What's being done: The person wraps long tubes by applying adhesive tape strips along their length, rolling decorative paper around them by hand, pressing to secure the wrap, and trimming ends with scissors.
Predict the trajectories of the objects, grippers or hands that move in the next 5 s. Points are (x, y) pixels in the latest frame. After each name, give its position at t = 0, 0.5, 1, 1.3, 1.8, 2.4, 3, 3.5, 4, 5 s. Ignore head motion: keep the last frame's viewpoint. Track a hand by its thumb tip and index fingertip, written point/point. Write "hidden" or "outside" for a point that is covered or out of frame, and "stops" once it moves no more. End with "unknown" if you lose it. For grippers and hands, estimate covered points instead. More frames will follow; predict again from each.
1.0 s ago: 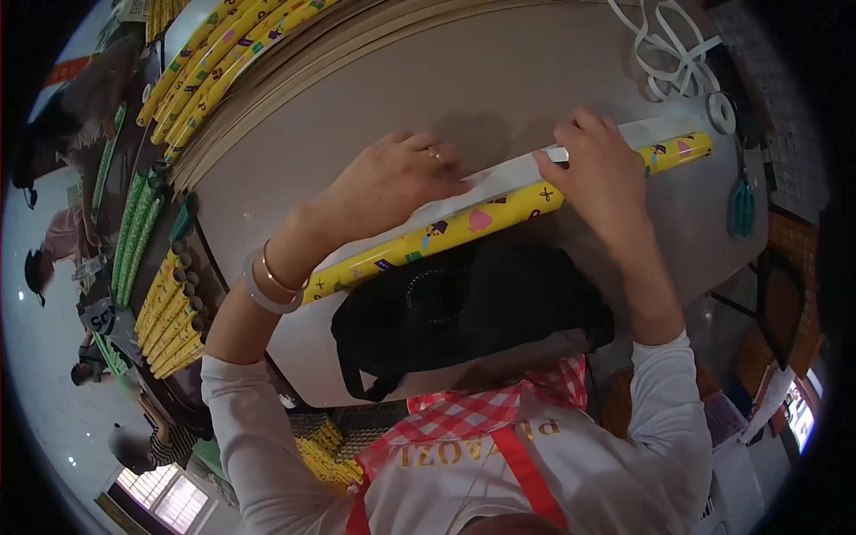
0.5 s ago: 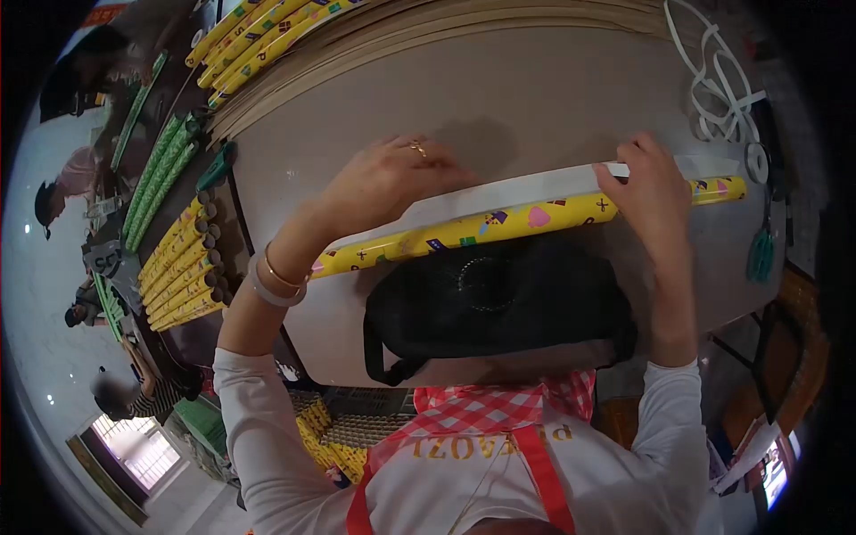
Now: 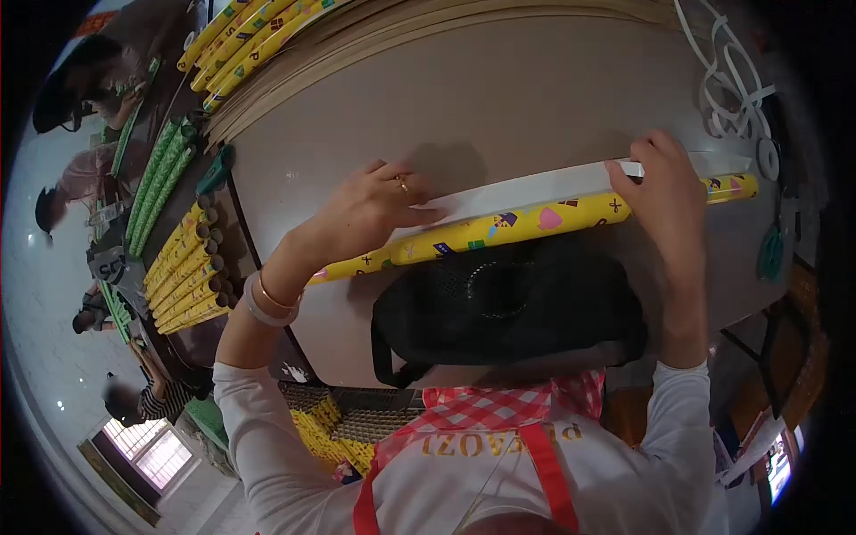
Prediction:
white tape roll: (631, 169) (631, 166) (622, 167) (619, 168) (618, 170) (682, 174) (753, 170) (741, 166) (734, 164) (729, 162)
tube in yellow patterned paper: (532, 221) (532, 221) (532, 221) (532, 221) (532, 221) (557, 243) (582, 232) (581, 235) (584, 227) (582, 225)
left hand: (404, 225)/(444, 212) (390, 202)/(387, 186) (412, 203)/(399, 172) (409, 205)/(401, 175) (563, 183)/(582, 182) (561, 174)/(583, 172) (559, 179)/(582, 174) (559, 179)/(585, 172) (561, 178)/(584, 172) (610, 165)/(635, 170)
right hand: (618, 166)/(636, 160) (618, 165)/(637, 160) (616, 166)/(630, 162) (613, 166)/(627, 163) (611, 171)/(628, 168) (665, 184)/(688, 171) (734, 170)/(745, 168) (726, 162)/(738, 160) stops

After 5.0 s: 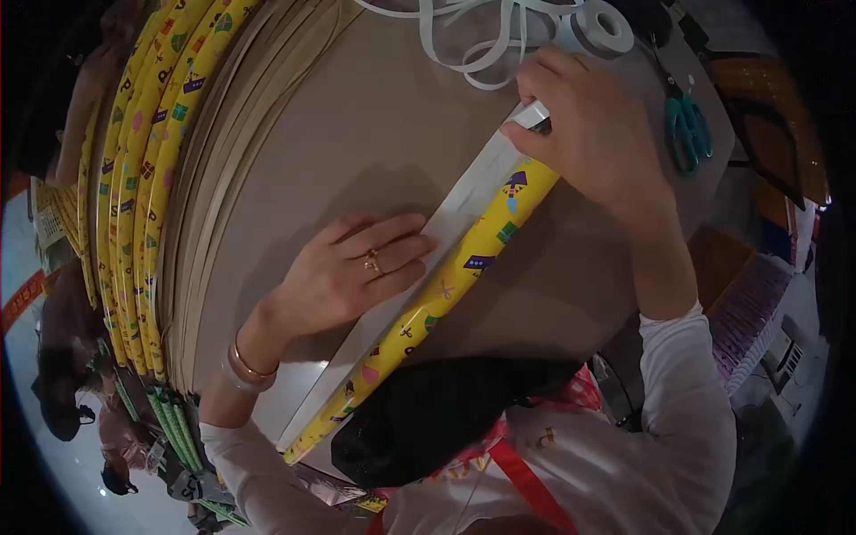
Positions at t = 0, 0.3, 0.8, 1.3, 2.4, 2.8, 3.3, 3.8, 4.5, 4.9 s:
white tape roll: (534, 115) (532, 117) (532, 117) (553, 102) (581, 65) (601, 70) (591, 66) (587, 66) (600, 62) (585, 61)
tube in yellow patterned paper: (448, 285) (446, 283) (450, 282) (461, 275) (472, 250) (477, 249) (483, 255) (481, 253) (467, 244) (449, 231)
left hand: (390, 277)/(413, 265) (416, 247)/(444, 231) (432, 210)/(464, 197) (469, 183)/(482, 166) (463, 182)/(487, 148) (461, 184)/(493, 143) (459, 187)/(508, 137) (458, 182)/(516, 118) (457, 181)/(535, 113) (457, 180)/(537, 116)
right hand: (521, 122)/(540, 97) (520, 120)/(540, 97) (521, 122)/(539, 98) (536, 118)/(557, 88) (565, 103)/(599, 70) (574, 108)/(611, 64) (559, 83)/(588, 55) (558, 84)/(582, 55) (589, 71)/(588, 37) (596, 69)/(592, 45)

